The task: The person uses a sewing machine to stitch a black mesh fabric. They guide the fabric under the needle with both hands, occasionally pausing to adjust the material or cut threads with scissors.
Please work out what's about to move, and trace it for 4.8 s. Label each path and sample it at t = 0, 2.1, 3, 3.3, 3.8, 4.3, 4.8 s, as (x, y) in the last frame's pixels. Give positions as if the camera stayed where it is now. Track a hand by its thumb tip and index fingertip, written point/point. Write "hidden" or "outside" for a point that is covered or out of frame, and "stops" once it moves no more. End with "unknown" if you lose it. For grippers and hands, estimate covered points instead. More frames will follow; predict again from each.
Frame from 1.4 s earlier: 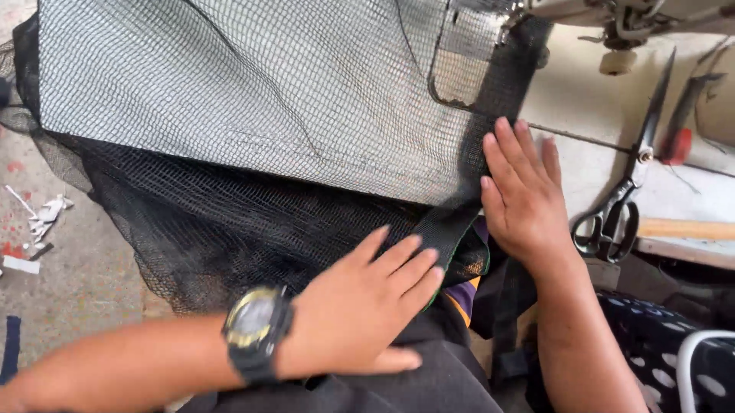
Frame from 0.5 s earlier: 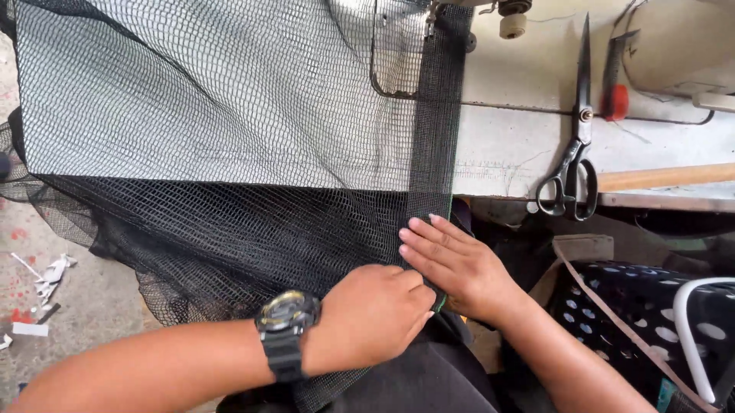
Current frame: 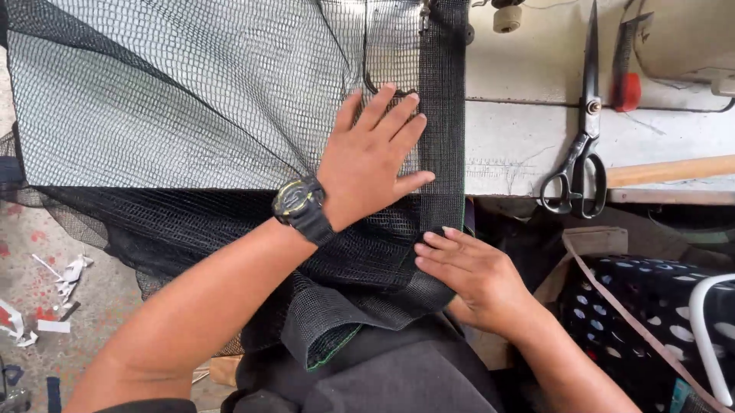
black mesh fabric with webbing edge: (258, 178) (294, 154) (222, 189) (236, 181) (241, 177) (236, 174) (230, 160)
left hand: (432, 172)/(421, 116) (436, 49)/outside (391, 370)/(364, 360) (422, 204)/(411, 175) (418, 176)/(418, 108) (419, 164)/(418, 95) (425, 127)/(413, 48)
right hand: (461, 286)/(414, 262) (413, 132)/(406, 111) (394, 302)/(366, 279) (378, 306)/(376, 281) (388, 298)/(379, 269) (386, 285)/(379, 257) (395, 254)/(387, 228)

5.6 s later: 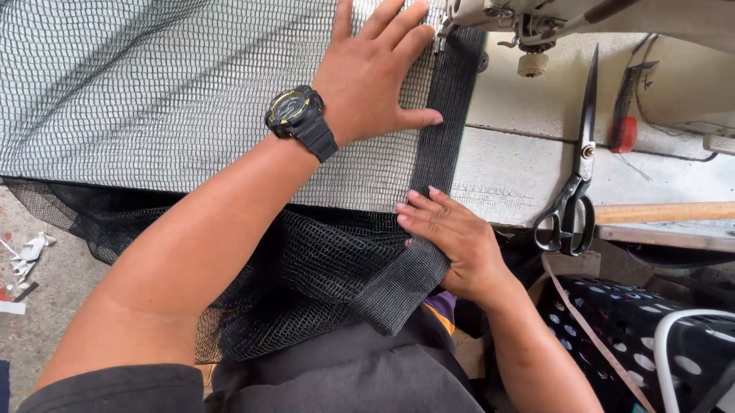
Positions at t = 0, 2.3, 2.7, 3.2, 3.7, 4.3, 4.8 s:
black mesh fabric with webbing edge: (224, 155) (232, 208) (244, 200) (249, 213) (248, 211) (245, 201) (239, 199)
left hand: (440, 118)/(429, 27) (190, 107)/(114, 66) (364, 406)/(425, 284) (412, 371)/(431, 316) (414, 367)/(433, 311) (421, 203)/(427, 151) (423, 200)/(427, 147)
right hand: (406, 245)/(397, 219) (386, 293)/(374, 292) (407, 323)/(396, 316) (482, 159)/(470, 104) (417, 280)/(398, 253) (446, 296)/(404, 277) (445, 288)/(403, 271)

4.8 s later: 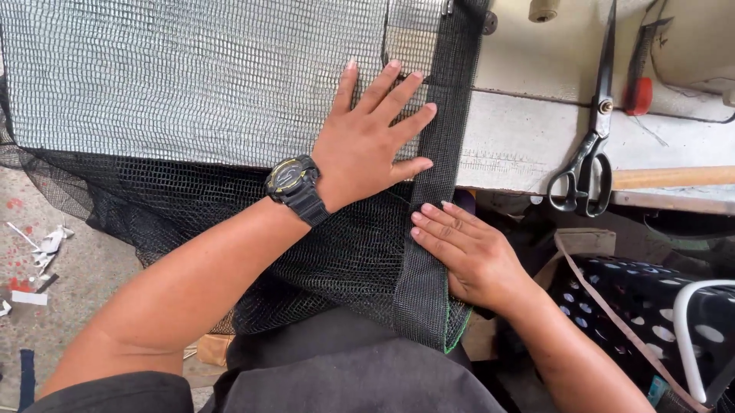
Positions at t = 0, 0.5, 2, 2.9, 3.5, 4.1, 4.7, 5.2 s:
black mesh fabric with webbing edge: (247, 161) (250, 156) (300, 145) (235, 180) (240, 151) (236, 163) (252, 158) (253, 155)
left hand: (431, 162)/(433, 106) (435, 133)/(439, 74) (444, 34)/outside unknown
right hand: (454, 248)/(411, 231) (461, 213)/(421, 204) (464, 106)/(459, 59) (394, 300)/(383, 291) (385, 326)/(396, 326) (452, 164)/(416, 141) (449, 269)/(403, 249) (451, 261)/(409, 244)

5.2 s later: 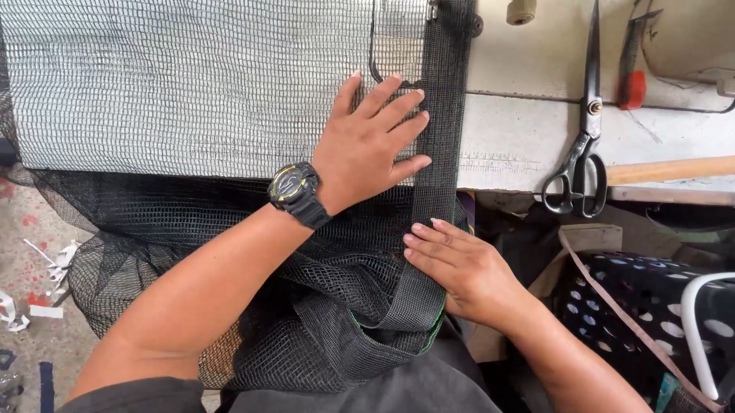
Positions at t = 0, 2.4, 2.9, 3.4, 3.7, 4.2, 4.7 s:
black mesh fabric with webbing edge: (247, 172) (258, 166) (235, 196) (268, 210) (238, 181) (240, 180) (244, 174)
right hand: (447, 268)/(404, 253) (456, 103)/(483, 51) (336, 256)/(326, 257) (405, 288)/(399, 285) (413, 301)/(413, 310) (455, 192)/(405, 170) (439, 302)/(392, 284)

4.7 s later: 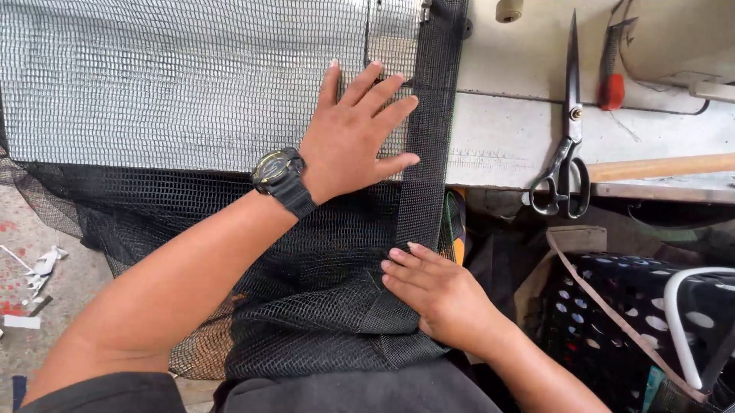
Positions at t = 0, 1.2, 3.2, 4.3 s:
black mesh fabric with webbing edge: (235, 166) (235, 142) (245, 169) (237, 150)
large black-handled scissors: (573, 127) (573, 127) (562, 115) (609, 96)
left hand: (415, 157)/(413, 101) (422, 107)/(418, 47) (323, 37)/outside (187, 41)/outside
right hand: (430, 297)/(384, 279) (440, 242)/(393, 228) (519, 154)/(558, 113) (382, 233)/(381, 229)

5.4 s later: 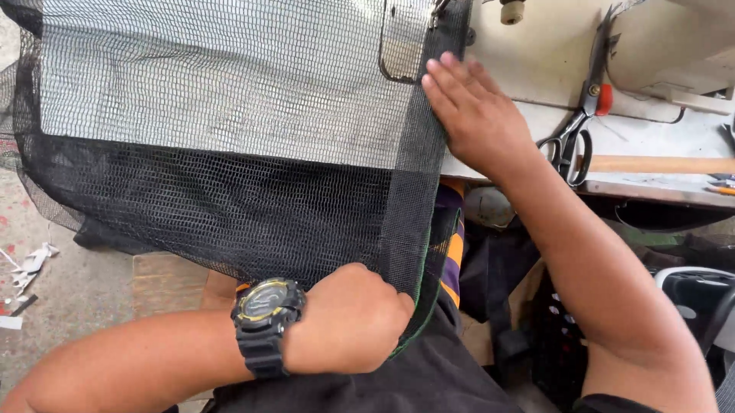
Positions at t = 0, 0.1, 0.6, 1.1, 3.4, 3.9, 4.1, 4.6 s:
black mesh fabric with webbing edge: (241, 161) (239, 161) (256, 147) (263, 145) (317, 131) (243, 159) (257, 170) (237, 149)
left hand: (385, 326)/(383, 323) (393, 327)/(382, 322) (419, 152)/(424, 96) (423, 163)/(428, 105) unknown
right hand: (453, 115)/(425, 77) (467, 158)/(404, 125) (441, 266)/(392, 241) (451, 258)/(404, 239) (431, 84)/(413, 64) (410, 256)/(388, 247) (406, 258)/(391, 266) (341, 311)/(356, 281)

